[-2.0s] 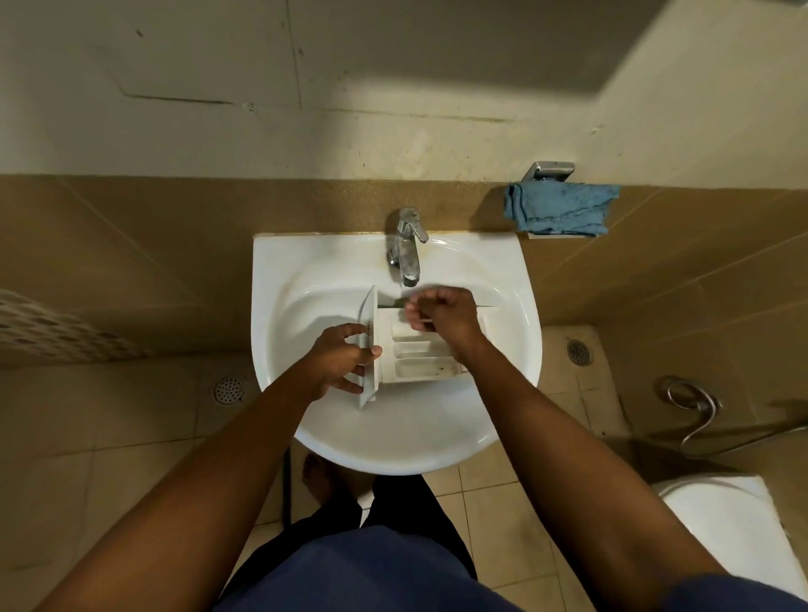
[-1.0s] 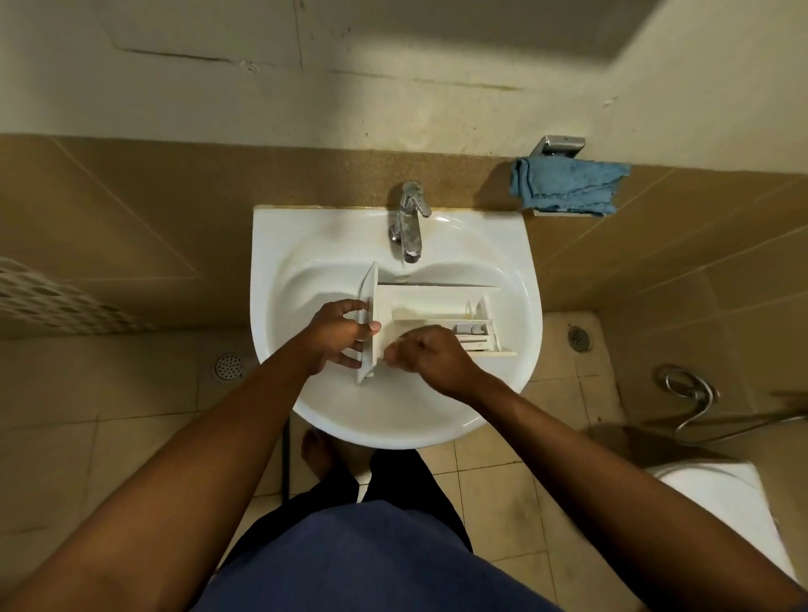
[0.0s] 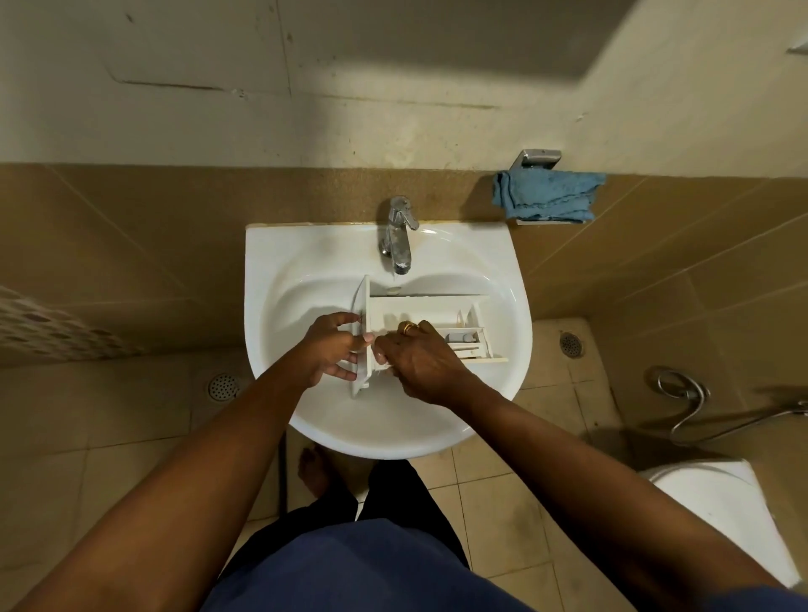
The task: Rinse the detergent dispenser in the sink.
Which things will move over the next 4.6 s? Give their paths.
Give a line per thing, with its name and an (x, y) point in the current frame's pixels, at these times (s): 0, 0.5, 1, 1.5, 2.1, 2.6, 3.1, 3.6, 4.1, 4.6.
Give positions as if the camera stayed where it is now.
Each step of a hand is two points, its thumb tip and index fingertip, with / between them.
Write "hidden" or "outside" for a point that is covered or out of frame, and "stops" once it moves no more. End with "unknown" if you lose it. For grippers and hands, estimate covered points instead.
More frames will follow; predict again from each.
right hand: (400, 368)/(388, 355) (390, 371)/(381, 356) (405, 255)/(380, 258) (389, 328)/(376, 338) (403, 347)/(379, 337) (406, 342)/(383, 340) (384, 330)/(377, 335) (386, 355)/(384, 354) (383, 372)/(384, 344) (388, 368)/(395, 364)

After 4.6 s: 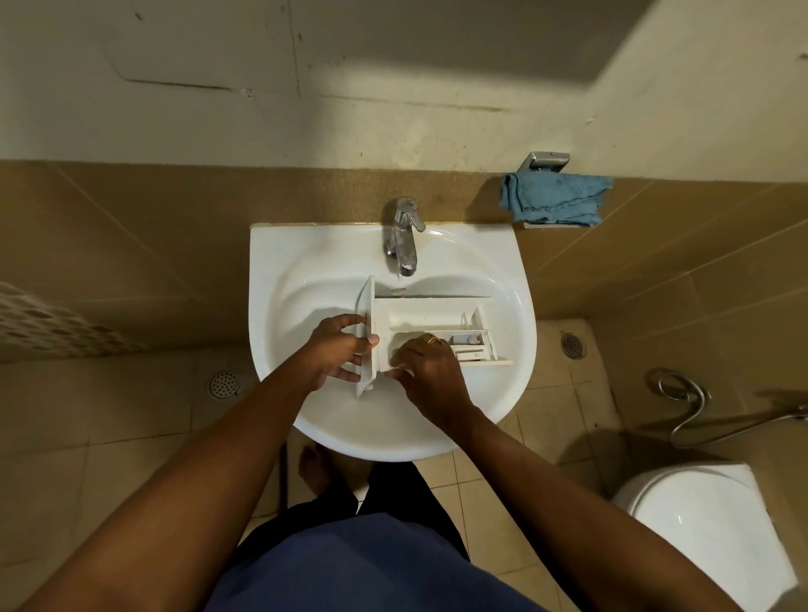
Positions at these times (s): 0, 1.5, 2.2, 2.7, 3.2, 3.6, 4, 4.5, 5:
right hand: (393, 370)/(399, 366) (406, 264)/(383, 265) (413, 336)/(400, 353) (404, 378)/(394, 361) (401, 368)/(391, 347) (392, 362)/(404, 342) (400, 361)/(396, 337) (404, 367)/(394, 364) (427, 272)/(418, 283)

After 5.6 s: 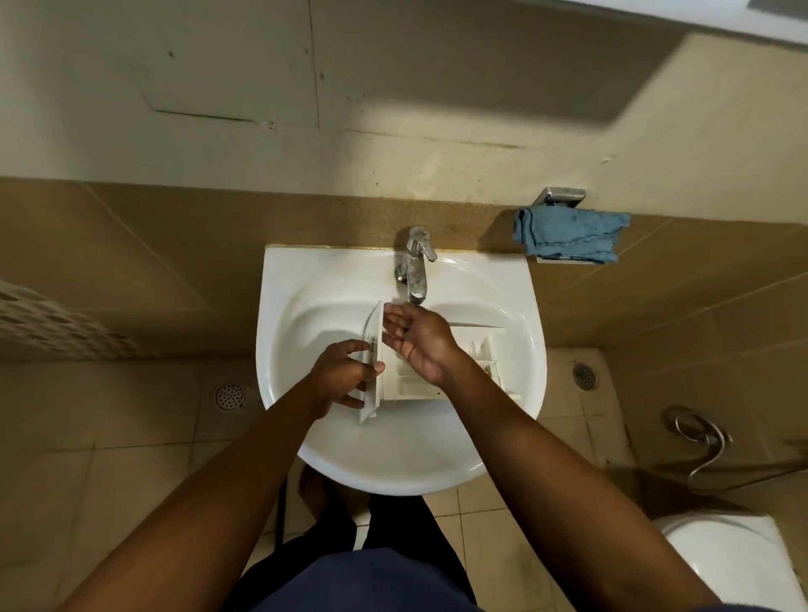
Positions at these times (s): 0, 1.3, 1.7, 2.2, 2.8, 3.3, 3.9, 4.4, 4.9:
left hand: (383, 367)/(372, 347) (383, 369)/(376, 347) (383, 368)/(375, 346) (380, 369)/(378, 349) (361, 362)/(373, 349) (373, 365)/(377, 346) (385, 366)/(376, 344) (390, 341)/(374, 337) (387, 343)/(373, 338)
right hand: (399, 313)/(383, 313) (429, 335)/(411, 320) (404, 339)/(397, 317) (427, 317)/(414, 307) (396, 324)/(386, 313) (414, 314)/(396, 303) (394, 360)/(382, 349) (399, 428)/(385, 424) (411, 317)/(399, 311)

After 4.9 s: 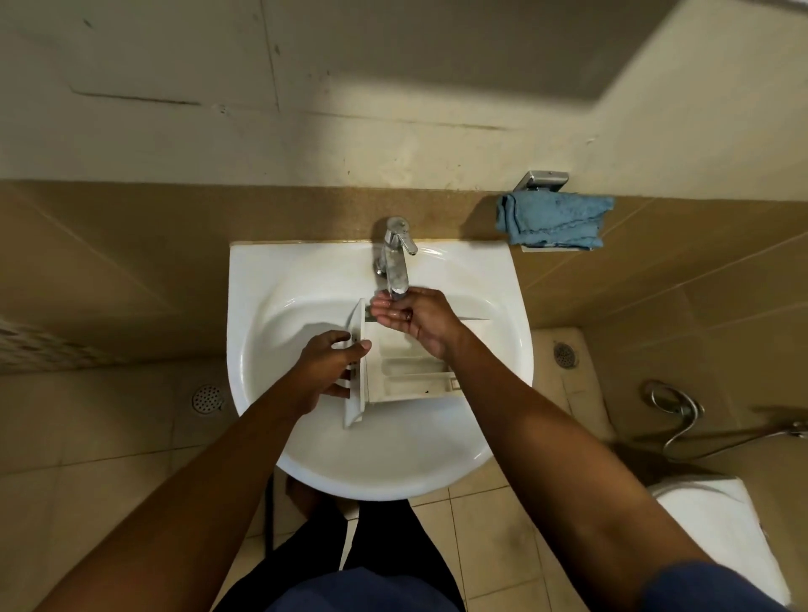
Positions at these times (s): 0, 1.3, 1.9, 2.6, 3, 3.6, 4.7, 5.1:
white plastic detergent drawer: (409, 360) (410, 361) (398, 360) (400, 360) (391, 356) stops
left hand: (369, 342)/(354, 336) (368, 342)/(357, 335) (361, 343)/(344, 334) stops
right hand: (393, 313)/(380, 308) (376, 354)/(394, 363) (392, 284)/(374, 291) (409, 300)/(400, 315) (398, 297)/(385, 298) (424, 344)/(419, 353) (428, 334)/(419, 337) (393, 281)/(371, 292)

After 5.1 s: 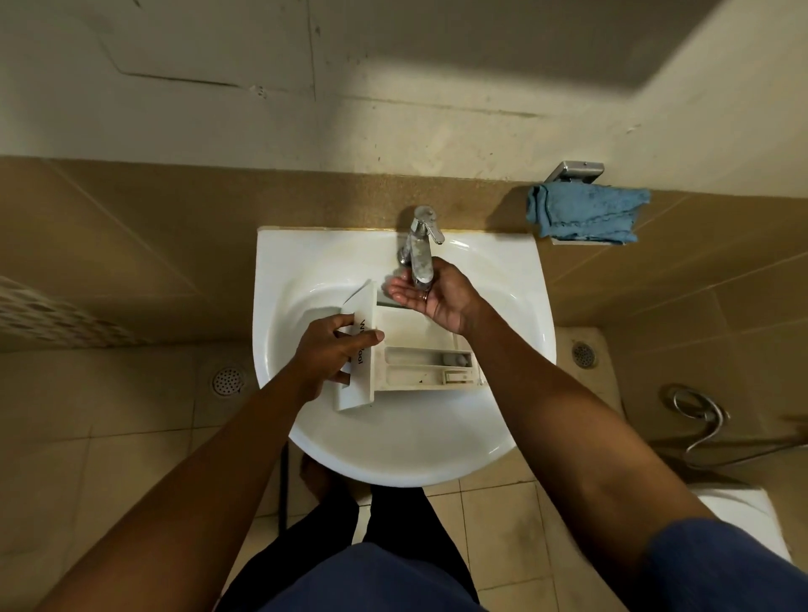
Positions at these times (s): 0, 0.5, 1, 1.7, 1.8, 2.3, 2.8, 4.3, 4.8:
right hand: (417, 269)/(395, 280) (407, 332)/(392, 346) (406, 354)/(405, 357) (413, 272)/(392, 283) (421, 292)/(409, 305) (439, 384)/(432, 379) (432, 378)/(430, 377) (393, 324)/(402, 341) (373, 336)/(394, 349)

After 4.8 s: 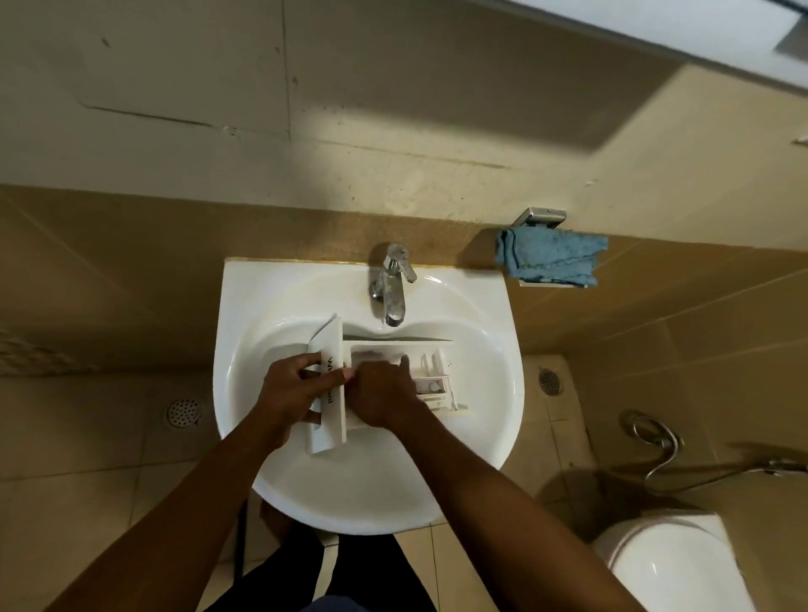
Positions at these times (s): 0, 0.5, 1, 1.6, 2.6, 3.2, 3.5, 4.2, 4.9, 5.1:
right hand: (342, 373)/(364, 385) (384, 362)/(390, 360) (416, 386)/(435, 353) (387, 317)/(369, 314) (377, 433)/(379, 414) (393, 298)/(368, 300) (386, 392)/(376, 409) (394, 403)/(401, 415) (397, 307)/(373, 304) (397, 346)/(378, 352)

